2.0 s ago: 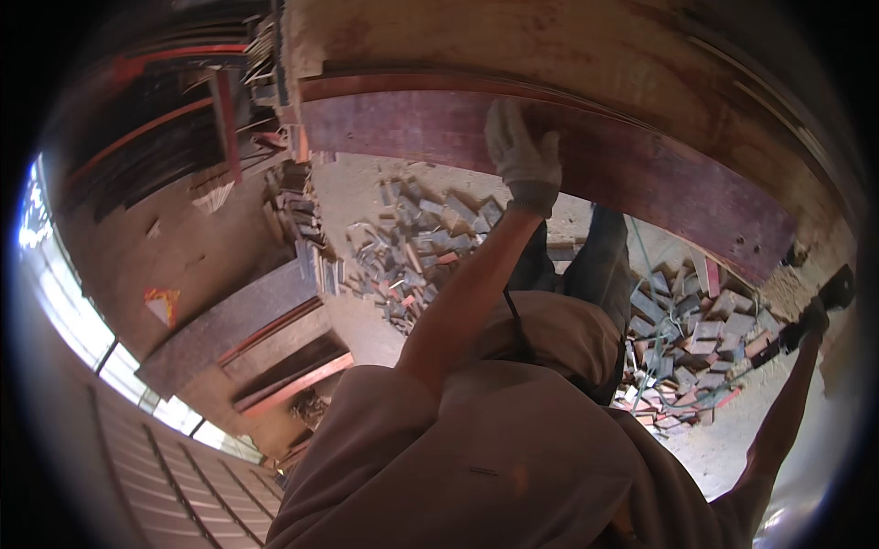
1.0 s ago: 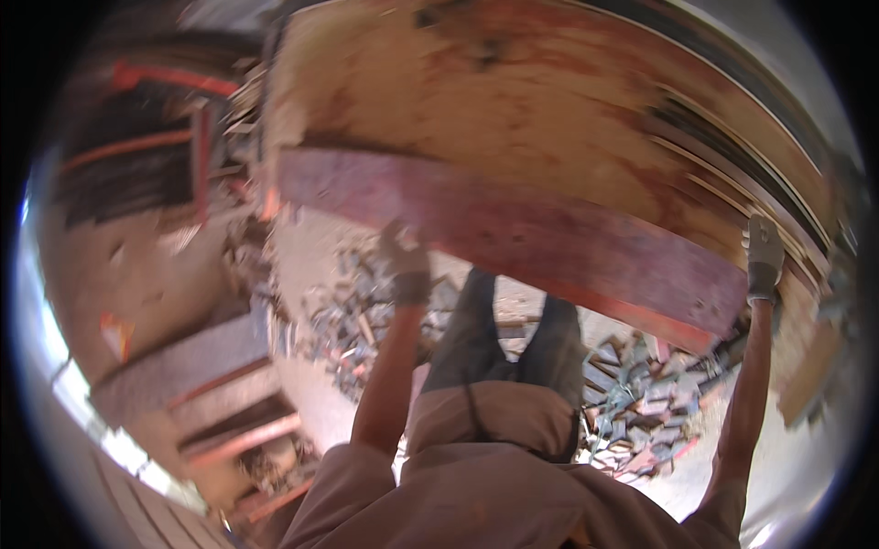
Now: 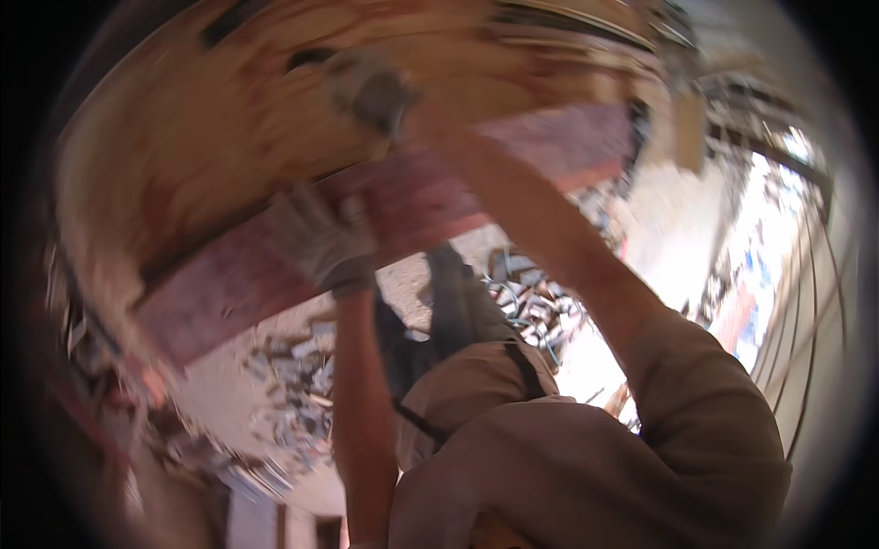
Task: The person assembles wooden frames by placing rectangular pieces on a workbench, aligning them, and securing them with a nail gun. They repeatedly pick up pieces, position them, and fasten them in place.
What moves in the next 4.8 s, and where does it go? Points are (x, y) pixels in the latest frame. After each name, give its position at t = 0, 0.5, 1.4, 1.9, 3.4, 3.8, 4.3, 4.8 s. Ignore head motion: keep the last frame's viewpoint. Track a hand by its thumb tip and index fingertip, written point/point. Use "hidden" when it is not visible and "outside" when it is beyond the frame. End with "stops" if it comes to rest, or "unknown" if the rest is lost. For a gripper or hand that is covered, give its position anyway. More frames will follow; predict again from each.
claw hammer: (336, 66) (648, 218) (584, 200) (677, 187) (581, 238) (509, 238) (503, 227) (416, 265)
left hand: (363, 200)/(309, 186) (520, 212)/(534, 172) (549, 209)/(558, 160) (541, 199)/(566, 170) (437, 258)/(430, 225) (433, 263)/(432, 228) (321, 309)/(295, 286) (243, 342)/(211, 321)
right hand: (387, 99)/(380, 86) (620, 242)/(623, 223) (577, 224)/(578, 217) (662, 198)/(641, 193) (554, 257)/(545, 244) (516, 248)/(512, 229) (501, 244)/(497, 238) (416, 283)/(425, 255)

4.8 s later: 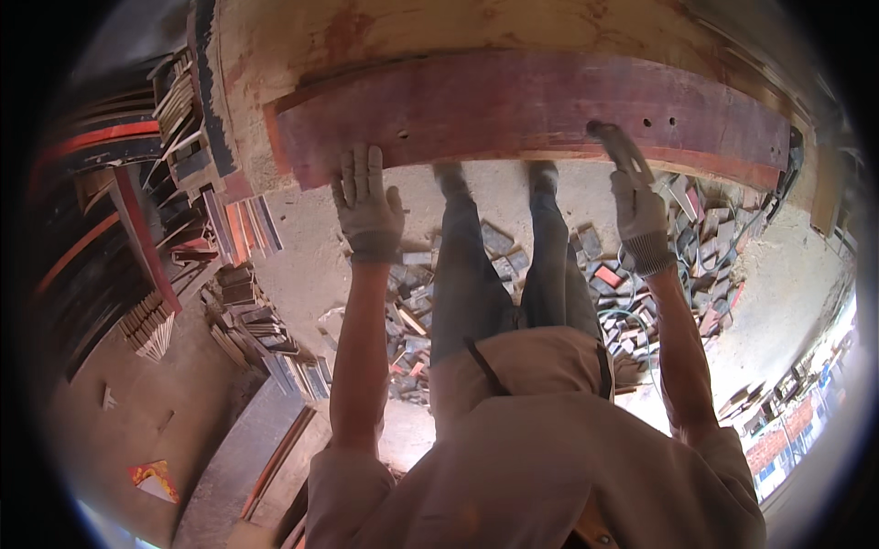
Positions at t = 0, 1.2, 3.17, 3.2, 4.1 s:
purple plywood board with holes: (584, 99) (584, 99) (558, 107) (561, 109) (360, 157)
claw hammer: (621, 154) (741, 150) (734, 29) stops
left hand: (393, 186)/(372, 145) (516, 170)/(504, 113) (541, 121)/(542, 125) (547, 119)/(546, 122) (245, 261)/(260, 253)
right hand: (612, 174)/(622, 156) (733, 163)/(734, 160) (776, 122)/(777, 116) (782, 127)/(781, 121) (811, 90)/(766, 73)

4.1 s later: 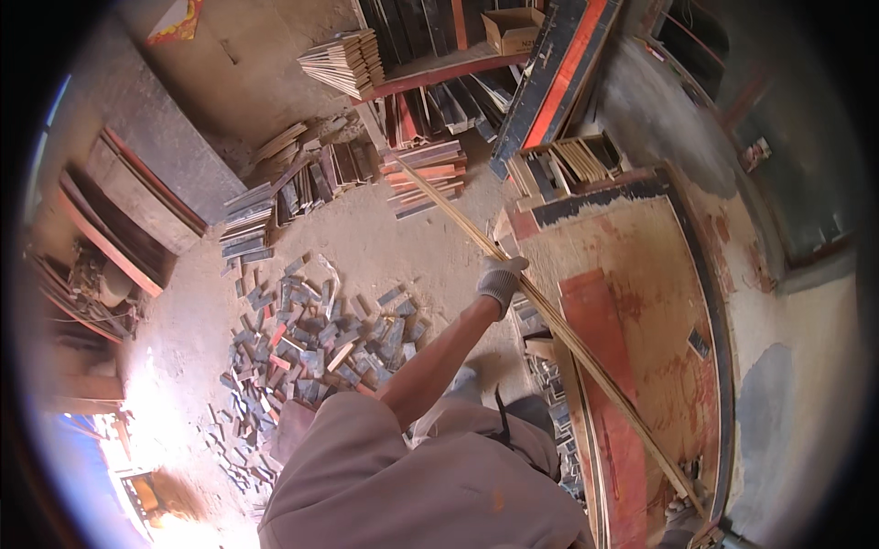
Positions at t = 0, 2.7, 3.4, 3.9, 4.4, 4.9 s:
purple plywood board with holes: (563, 327) (588, 81) stops
red and brown plywood board: (611, 391) (607, 436) (619, 487) (615, 497) stops
left hand: (521, 258)/(518, 267) (544, 305)/(548, 292) (569, 381)/(569, 370) (573, 517)/(569, 501) (592, 521)/(591, 506) (696, 503)/(715, 494)
right hand: (707, 499)/(695, 483) (429, 466)/(430, 462) (635, 547)/(634, 546) (681, 501)/(685, 497) (694, 487)/(693, 488) (699, 484)/(695, 484)

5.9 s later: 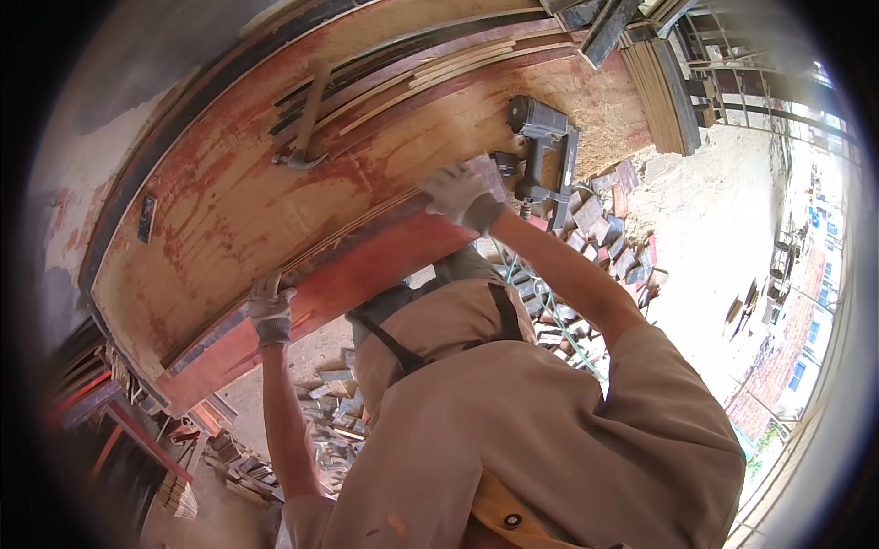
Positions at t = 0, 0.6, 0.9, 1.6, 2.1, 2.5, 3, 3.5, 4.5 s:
pneumatic nail gun: (544, 148) (544, 148) (544, 148) (544, 148) (544, 148) (544, 148) (544, 148) (554, 150) (446, 223)
thin dark wooden strip: (330, 248) (327, 248) (327, 248) (299, 271) stops
black tape measure: (504, 163) (520, 150) (503, 215) (548, 149) (527, 151) (526, 150) (481, 140) stops
left hand: (293, 291)/(279, 269) (416, 227)/(405, 206) (500, 222)/(490, 224) (374, 237)/(368, 214) (370, 240)/(363, 215) (368, 241)/(362, 218) (376, 240)/(369, 217) (380, 237)/(372, 215) (383, 232)/(379, 210)
right hand: (440, 203)/(430, 184) (510, 164)/(510, 130) (504, 232)/(481, 179) (540, 150)/(545, 151) (521, 155)/(527, 153) (515, 153)/(521, 149) (484, 137)/(494, 122) (541, 141)/(547, 145) (483, 189)/(501, 197)

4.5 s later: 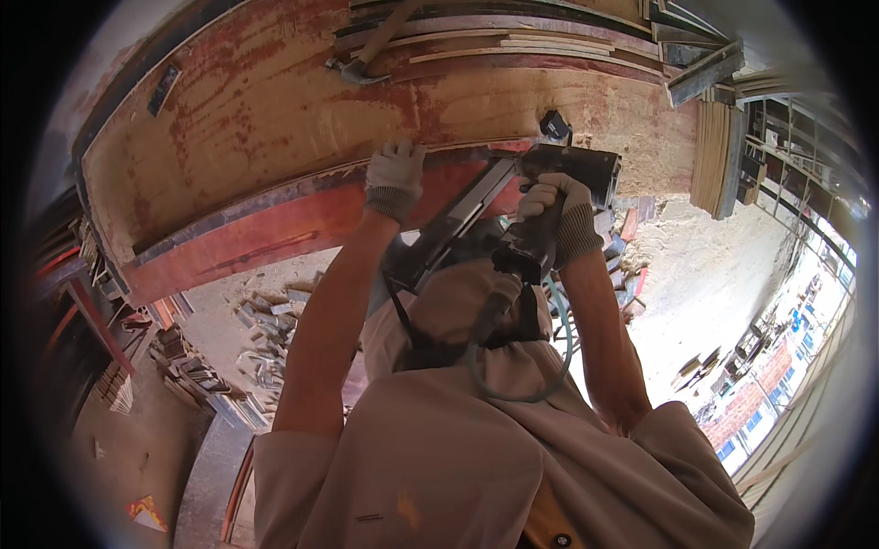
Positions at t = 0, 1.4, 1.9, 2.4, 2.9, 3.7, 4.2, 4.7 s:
pneumatic nail gun: (529, 206) (294, 277) (231, 274) (183, 300) (132, 315) (114, 322) (112, 326) (265, 362)
red and brown plywood board: (336, 213) (336, 213) (336, 213) (336, 213) (336, 213) (336, 213) (336, 213) (308, 207)
left hand: (416, 174)/(419, 151) (299, 200)/(293, 177) (236, 225)/(227, 205) (212, 235)/(203, 215) (170, 252)/(163, 236) (158, 261)/(153, 243) (147, 295)/(133, 285) (189, 266)/(168, 241)
right hand: (543, 176)/(558, 191) (393, 195)/(399, 208) (318, 207)/(321, 214) (262, 232)/(263, 242) (183, 262)/(185, 273) (145, 282)/(144, 286) (135, 290)/(136, 296) (314, 328)/(307, 342)

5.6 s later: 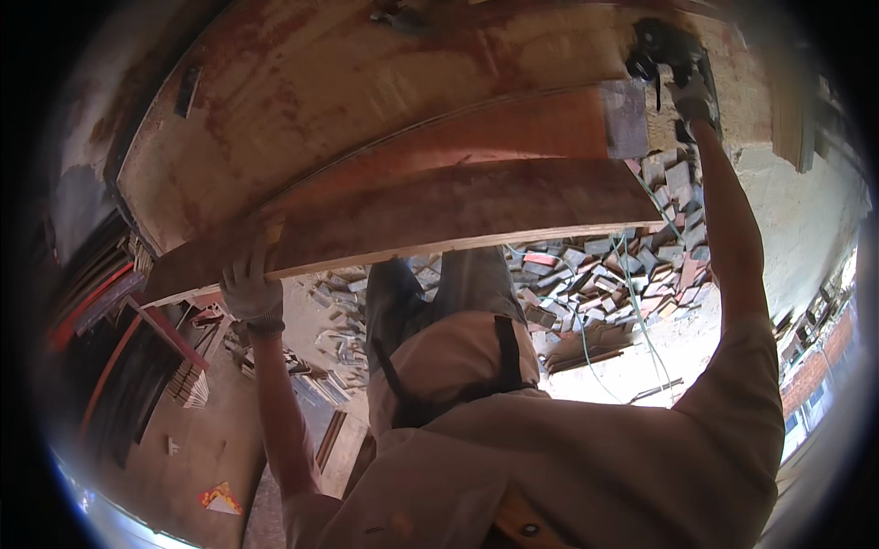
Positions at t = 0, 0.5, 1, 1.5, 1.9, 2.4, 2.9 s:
claw hammer: (401, 16) (401, 16) (401, 16) (401, 16) (401, 16) (493, 58) (608, 180)
red and brown plywood board: (405, 213) (428, 180) (415, 156) stops
left hand: (266, 266)/(259, 247) (296, 263)/(285, 236) (441, 234)/(439, 191) (367, 240)/(353, 211) (349, 249)/(338, 219) (343, 254)/(332, 222) (340, 254)/(329, 221)
right hand: (672, 80)/(692, 64) (635, 139)/(639, 142) (526, 189)/(538, 145) (569, 187)/(572, 146) (476, 43)/(452, 16) (517, 78)/(517, 54) (596, 207)/(599, 204)

